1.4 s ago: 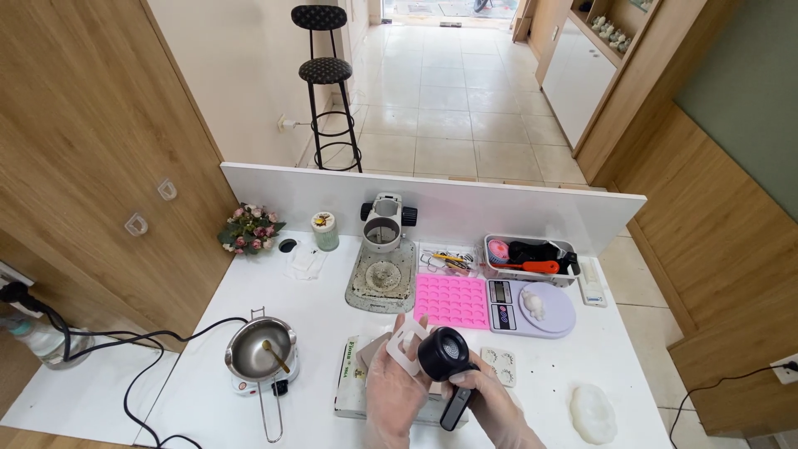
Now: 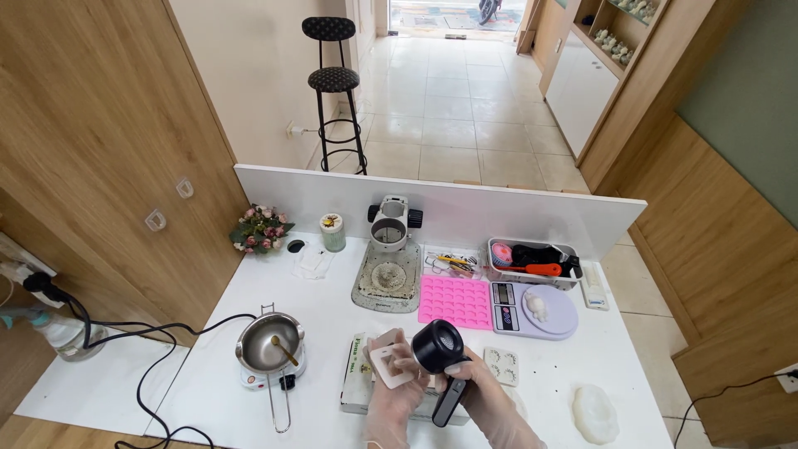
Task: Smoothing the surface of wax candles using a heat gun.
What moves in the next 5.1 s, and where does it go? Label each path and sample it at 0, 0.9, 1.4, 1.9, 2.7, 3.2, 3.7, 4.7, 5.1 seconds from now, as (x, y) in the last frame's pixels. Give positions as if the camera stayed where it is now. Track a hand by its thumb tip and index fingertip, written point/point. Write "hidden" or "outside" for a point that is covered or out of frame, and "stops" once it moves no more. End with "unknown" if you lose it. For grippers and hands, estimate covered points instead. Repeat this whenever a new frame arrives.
black handheld fan: (443, 357) (454, 345) (452, 345) (451, 331) (447, 332) (449, 328) (449, 327) (423, 330) (420, 334)
white square wax frame: (393, 365) (407, 344) (408, 339) (404, 340) (394, 349) (400, 347) (402, 349) (392, 342) (393, 345)
left hand: (369, 343)/(400, 333) (385, 329)/(396, 317) (377, 331)/(408, 306) (374, 326)/(404, 308) (360, 334)/(396, 313) (365, 325)/(404, 316) (369, 328)/(403, 323) (383, 331)/(387, 316) (362, 335)/(384, 315)
right hand: (458, 369)/(440, 354) (468, 359)/(448, 344) (468, 357)/(446, 342) (470, 340)/(446, 329) (471, 335)/(450, 332) (474, 331)/(452, 339) (473, 330)/(452, 337) (446, 331)/(425, 338) (443, 332)/(421, 339)

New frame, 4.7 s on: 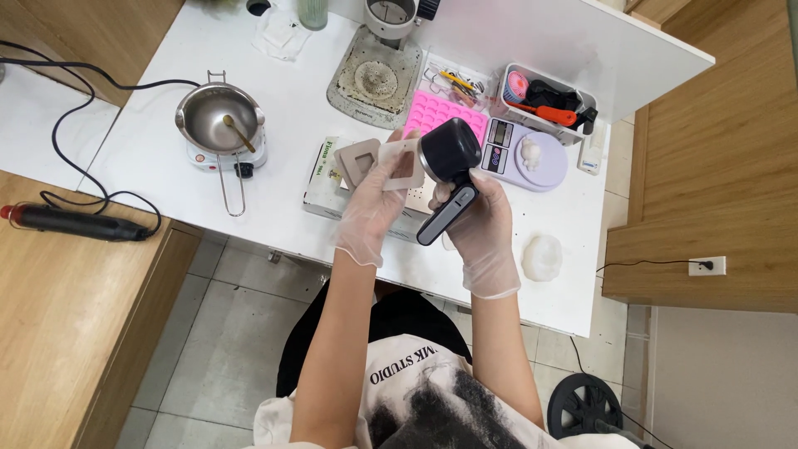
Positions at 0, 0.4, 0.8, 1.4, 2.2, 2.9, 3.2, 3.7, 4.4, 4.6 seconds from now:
black handheld fan: (451, 165) (446, 168) (447, 165) (483, 172) (471, 179) (444, 176) (441, 179) (429, 179) (411, 177) (408, 180)
white square wax frame: (400, 165) (401, 168) (398, 163) (415, 163) (407, 167) (399, 154) (391, 157) (391, 164) (372, 155) (375, 154)
left hand: (395, 149)/(402, 133) (370, 145)/(402, 130) (368, 144)/(399, 121) (390, 141)/(425, 121) (387, 147)/(423, 132) (376, 137)/(405, 118) (372, 136)/(398, 121) (379, 144)/(400, 129) (366, 136)/(387, 124) (364, 137)/(393, 118)
right hand: (479, 175)/(448, 175) (475, 175)/(444, 174) (476, 175)/(446, 176) (514, 180)/(484, 192) (501, 186)/(468, 190) (461, 192)/(442, 172) (452, 195)/(437, 175) (437, 191)/(429, 179) (428, 185)/(412, 171) (426, 187)/(408, 169)

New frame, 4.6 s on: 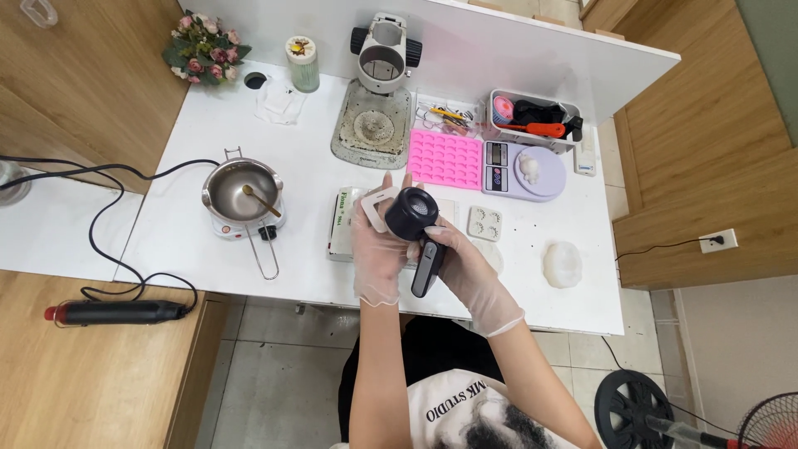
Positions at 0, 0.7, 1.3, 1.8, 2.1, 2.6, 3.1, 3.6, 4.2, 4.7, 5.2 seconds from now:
black handheld fan: (416, 227) (421, 227) (437, 233) (438, 233) (449, 230) (463, 229) (475, 223) (486, 225) (489, 228) stops
white square wax frame: (380, 208) (391, 224) (404, 226) (398, 210) (407, 222) (415, 215) (407, 207) (403, 206) (393, 209) stops
left hand: (367, 196)/(390, 173) (400, 208)/(412, 191) (416, 213)/(427, 212) (391, 201)/(399, 193) (401, 207)/(408, 198) (381, 200)/(412, 177) (378, 195)/(407, 169) (379, 193)/(399, 164) (361, 191)/(379, 163) (372, 203)/(382, 161) (372, 204)/(380, 162)
right hand: (435, 231)/(413, 216) (448, 235)/(418, 221) (465, 235)/(439, 239) (471, 230)/(446, 235) (477, 218)/(457, 247) (488, 211)/(458, 234) (515, 204)/(481, 241) (525, 201)/(477, 223) (533, 204)/(495, 245) stops

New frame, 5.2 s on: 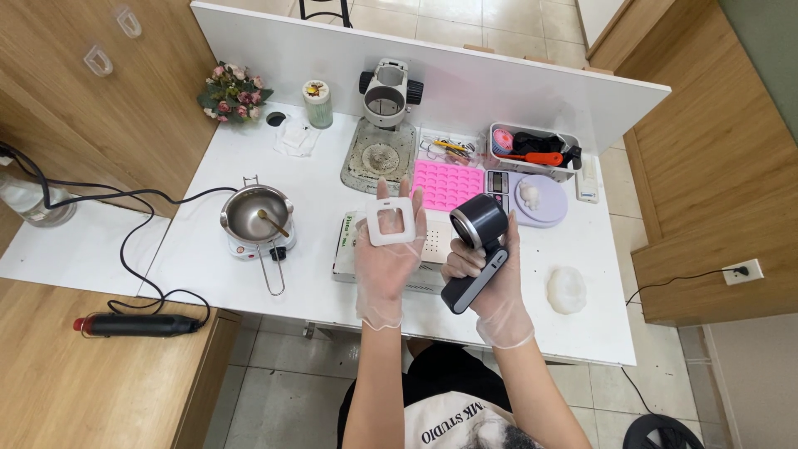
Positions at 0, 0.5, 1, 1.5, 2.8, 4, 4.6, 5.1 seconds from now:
black handheld fan: (480, 237) (481, 238) (471, 236) (476, 237) (499, 236) (465, 233) (457, 221) (445, 218)
white square wax frame: (390, 221) (400, 222) (406, 228) (405, 226) (407, 231) (413, 224) (398, 221) (395, 219)
left hand: (373, 216)/(380, 179) (373, 206)/(402, 183) (380, 208)/(414, 193) (390, 214)/(403, 198) (376, 209)/(415, 191) (398, 219)/(401, 203) (359, 214)/(392, 196) (407, 215)/(410, 206)
right hand: (517, 213)/(485, 251) (513, 215)/(475, 242) (504, 218)/(480, 255) (507, 220)/(483, 254) (524, 218)/(499, 245) (496, 220)/(462, 241) (483, 206)/(453, 226) (471, 203)/(438, 207)

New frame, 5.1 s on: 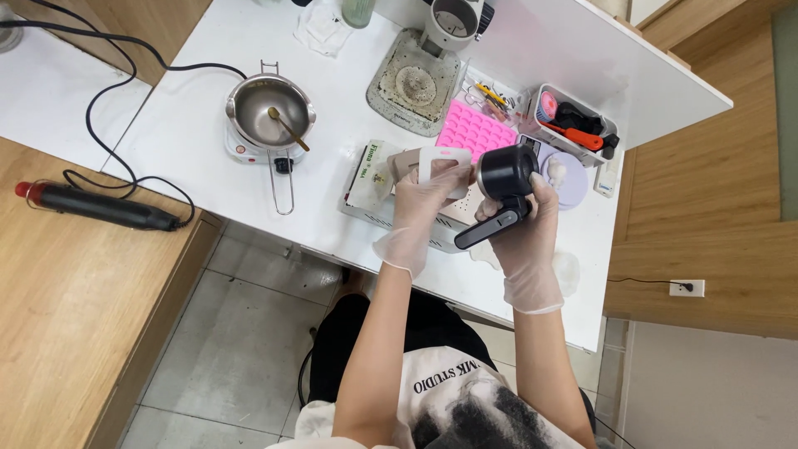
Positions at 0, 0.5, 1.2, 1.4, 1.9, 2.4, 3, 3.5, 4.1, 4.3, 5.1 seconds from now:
black handheld fan: (505, 186) (510, 190) (520, 194) (521, 194) (528, 198) (532, 198) (529, 201) (525, 211) (499, 197) (504, 197) (504, 208)
white square wax frame: (445, 171) (445, 179) (445, 180) (454, 178) (464, 181) (443, 167) (456, 178) (444, 183) (440, 169) (447, 173) (447, 181)
left hand: (463, 170)/(465, 161) (436, 154)/(452, 154) (443, 169)/(441, 151) (456, 184)/(446, 156) (470, 194)/(465, 163) (439, 175)/(439, 155) (450, 171)/(451, 164) (444, 168)/(456, 151) (413, 145)/(467, 148) (422, 150)/(475, 151) (454, 188)/(465, 149)
right hand: (543, 178)/(498, 172) (547, 181)/(507, 181) (557, 186)/(516, 190) (558, 189)/(518, 193) (564, 191)/(525, 196) (567, 192)/(530, 197) (566, 196)/(527, 200) (567, 203)/(521, 217) (536, 186)/(495, 184) (539, 188)/(499, 187) (539, 198)/(503, 200)

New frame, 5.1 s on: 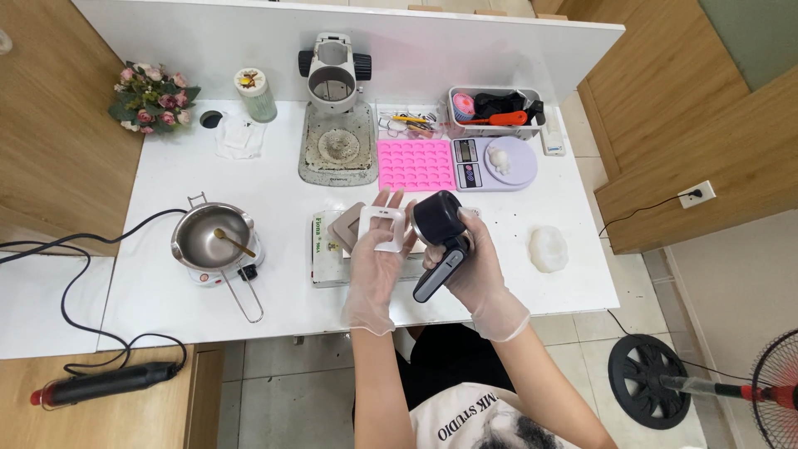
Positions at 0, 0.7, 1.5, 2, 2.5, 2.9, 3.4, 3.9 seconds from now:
white square wax frame: (382, 229) (394, 243) (389, 247) (392, 254) (370, 235) (377, 225) (376, 225) (398, 228)
left hand: (389, 234)/(387, 191) (357, 223)/(408, 205) (340, 225)/(406, 208) (375, 220)/(409, 232) (362, 230)/(361, 224) (372, 228)/(361, 207) (368, 229)/(359, 206) (389, 230)/(380, 210)
right hand: (468, 211)/(438, 225) (480, 217)/(446, 232) (476, 218)/(439, 233) (460, 212)/(423, 233) (468, 206)/(437, 229) (459, 209)/(425, 229) (466, 210)/(431, 229) (473, 213)/(443, 232)

